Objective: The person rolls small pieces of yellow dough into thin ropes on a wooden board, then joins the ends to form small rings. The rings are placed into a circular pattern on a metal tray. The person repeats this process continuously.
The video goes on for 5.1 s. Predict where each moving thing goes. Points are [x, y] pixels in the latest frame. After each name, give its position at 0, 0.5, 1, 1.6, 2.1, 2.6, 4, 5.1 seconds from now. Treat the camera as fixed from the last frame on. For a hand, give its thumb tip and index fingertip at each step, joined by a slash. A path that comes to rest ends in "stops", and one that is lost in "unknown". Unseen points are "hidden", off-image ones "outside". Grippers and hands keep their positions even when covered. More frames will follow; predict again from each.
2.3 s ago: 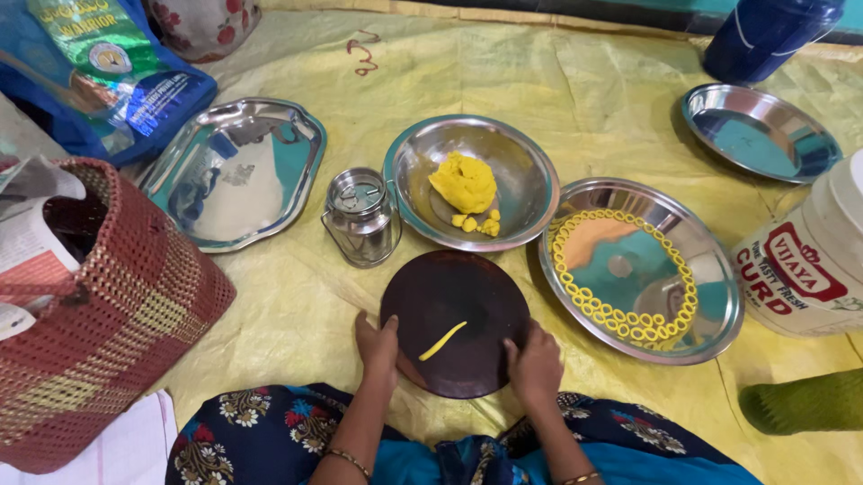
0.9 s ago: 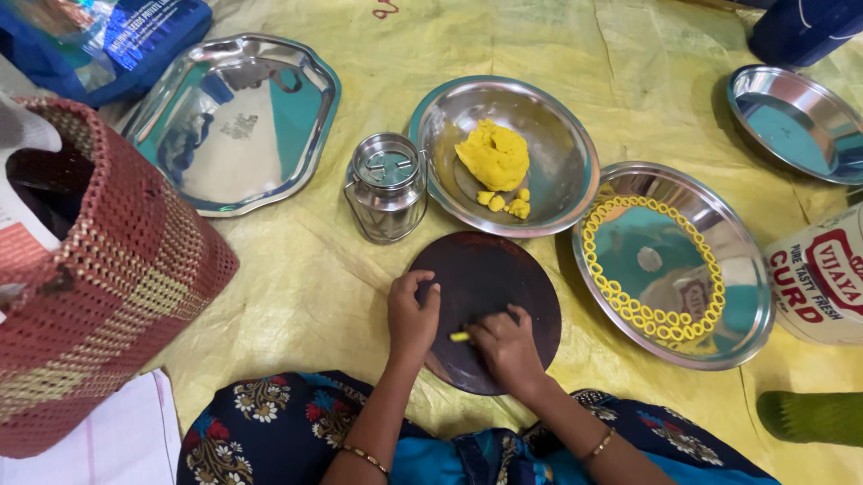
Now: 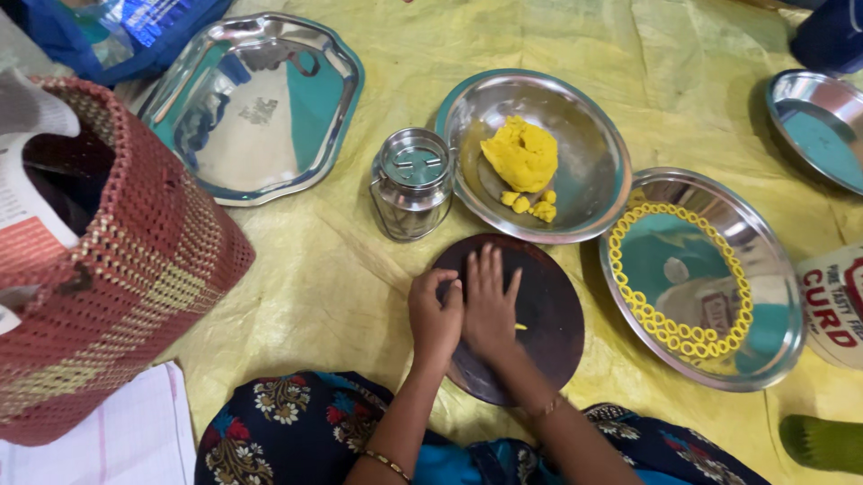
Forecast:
yellow dough rope: [496, 326] [495, 338] [496, 315] [492, 350] [499, 321] [491, 341] [491, 346] [492, 355]
left hand: [456, 282]/[452, 275] [450, 276]/[451, 268] [453, 274]/[454, 266] [453, 270]/[455, 264] [454, 268]/[456, 264] [454, 269]/[455, 264] [440, 270]/[442, 264] [443, 272]/[445, 266]
right hand: [457, 288]/[475, 251] [441, 351]/[451, 300] [442, 292]/[453, 245] [425, 389]/[432, 339] [453, 288]/[461, 247] [433, 363]/[430, 317] [444, 370]/[453, 315] [420, 381]/[416, 338]

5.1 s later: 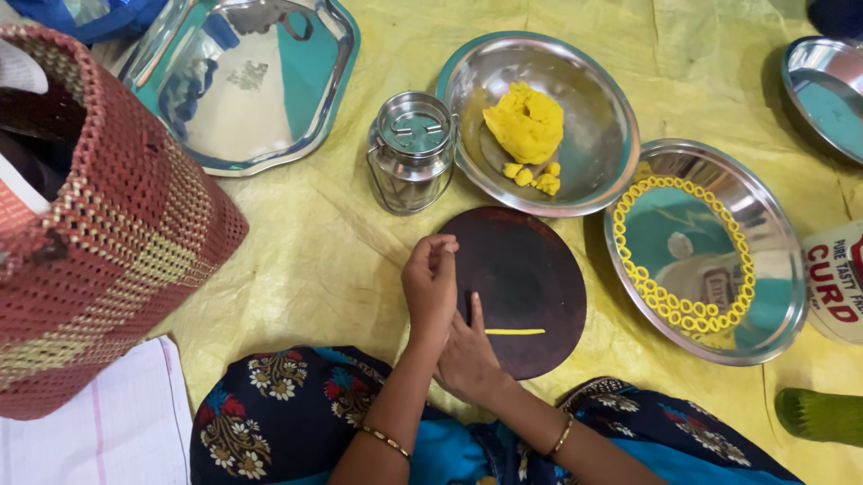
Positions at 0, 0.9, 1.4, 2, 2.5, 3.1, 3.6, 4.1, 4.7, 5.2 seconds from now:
yellow dough rope: [496, 331] [502, 314] [498, 296] [496, 319] [499, 307] [502, 339] [504, 309] [505, 326] [504, 323] [504, 312]
left hand: [451, 246]/[453, 240] [457, 246]/[459, 239] [456, 247]/[458, 241] [453, 245]/[455, 240] [457, 249]/[458, 244] [457, 255]/[457, 250] [454, 256]/[455, 251] [462, 259]/[461, 251] [455, 256]/[454, 248] [458, 262]/[459, 254]
right hand: [424, 357]/[421, 313] [426, 325]/[423, 280] [458, 277]/[467, 230] [457, 326]/[461, 275] [489, 280]/[497, 239] [493, 350]/[494, 299] [507, 280]/[519, 243] [516, 312]/[526, 269] [490, 320]/[499, 275] [491, 299]/[500, 254]

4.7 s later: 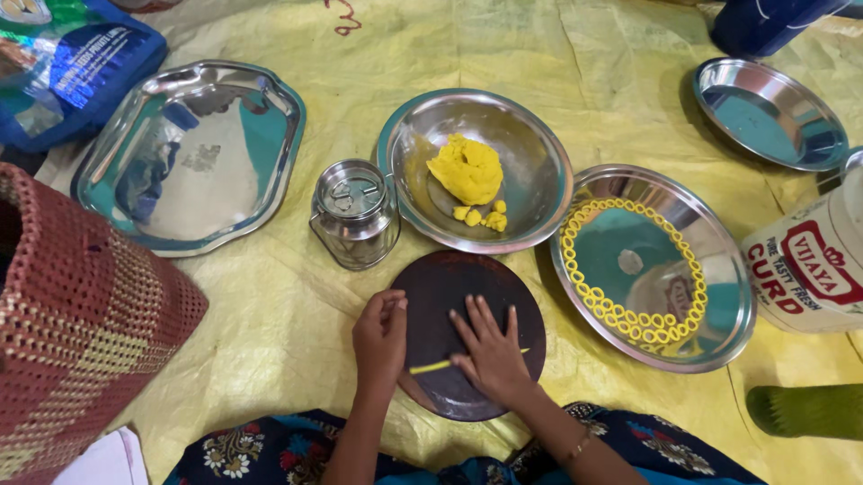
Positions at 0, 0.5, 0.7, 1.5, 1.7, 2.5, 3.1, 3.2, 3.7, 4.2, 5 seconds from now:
yellow dough rope: [465, 360] [464, 348] [466, 365] [465, 334] [465, 356] [469, 328] [462, 361] [463, 360] [458, 341] [463, 364] [463, 354]
right hand: [452, 358]/[454, 312] [450, 337]/[452, 292] [452, 380]/[454, 327] [421, 309]/[426, 268] [421, 362]/[423, 310] [409, 299]/[410, 261] [380, 383]/[379, 334] [374, 370]/[377, 321] [372, 347]/[367, 295] [402, 362]/[412, 313] [405, 345]/[408, 297]

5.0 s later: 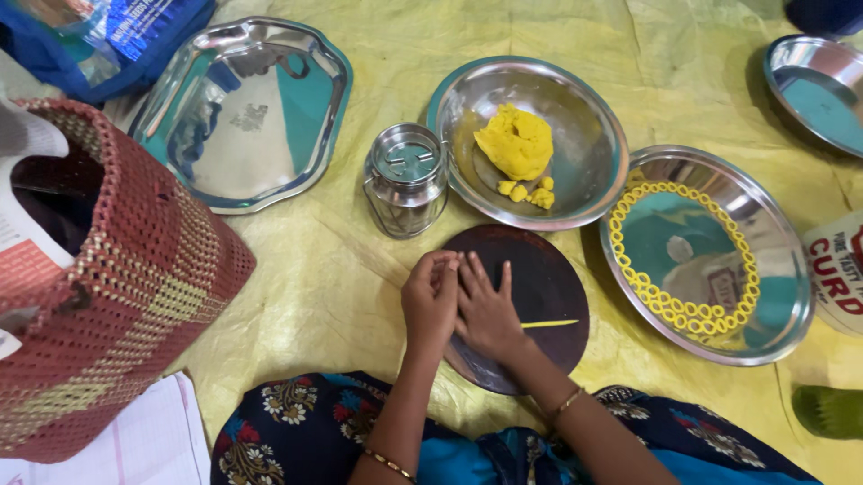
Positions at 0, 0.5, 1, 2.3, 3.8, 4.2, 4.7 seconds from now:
yellow dough rope: [506, 326] [504, 333] [501, 308] [501, 318] [505, 337] [506, 326] [502, 328]
left hand: [454, 261]/[454, 257] [451, 264]/[452, 257] [453, 265]/[454, 259] [456, 268]/[456, 262] [463, 277]/[460, 268] stops
right hand: [447, 313]/[451, 266] [479, 318]/[491, 273] [474, 269]/[485, 230] [488, 292]/[497, 251] [522, 334]/[526, 286] [529, 295]/[536, 257] [524, 305]/[531, 263]

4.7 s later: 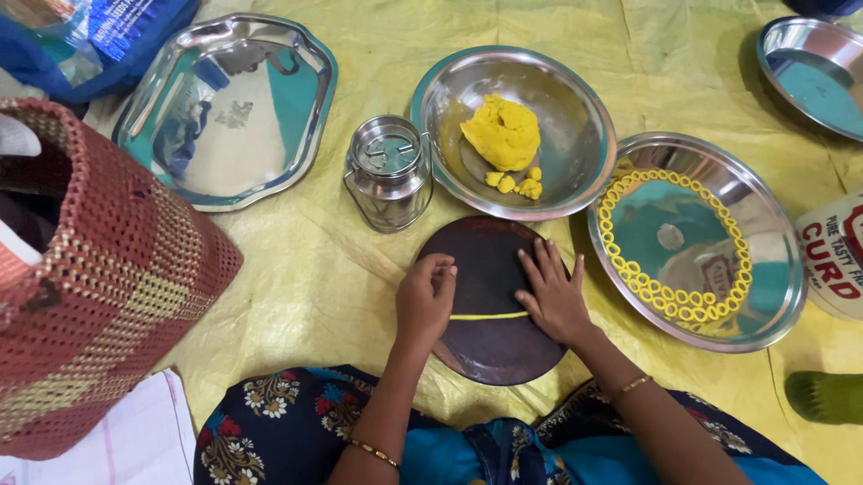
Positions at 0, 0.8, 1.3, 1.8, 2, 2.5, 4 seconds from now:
right hand: [516, 293]/[523, 251] [486, 275]/[491, 232] [490, 325]/[496, 274] [532, 291]/[544, 250] [530, 271]/[542, 234] [537, 299]/[545, 259] [482, 320]/[486, 272]

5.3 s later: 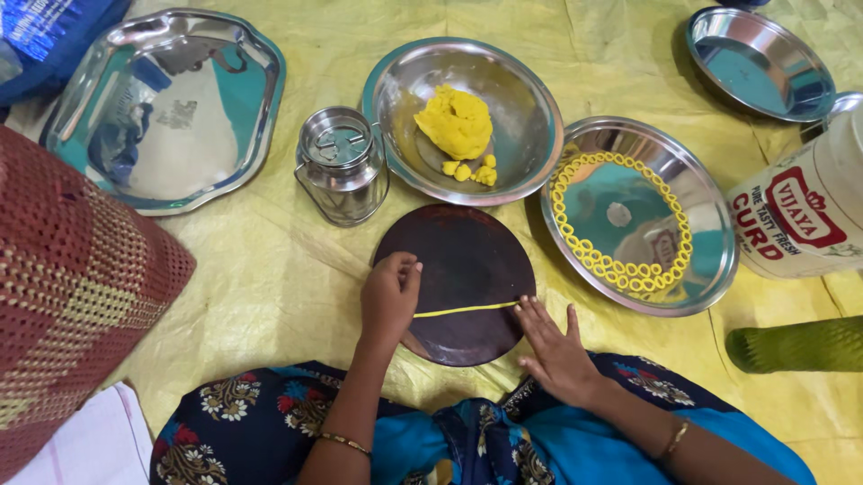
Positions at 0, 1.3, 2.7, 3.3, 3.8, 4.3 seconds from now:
left hand: [418, 264]/[413, 260] [423, 272]/[417, 266] [424, 275]/[418, 269] [425, 279]/[420, 272] [464, 305]/[461, 297] [428, 331]/[424, 313]
right hand: [521, 357]/[521, 308] [485, 379]/[494, 326] [511, 345]/[532, 298] [526, 323]/[544, 284] [525, 312]/[526, 290] [525, 301]/[529, 292]

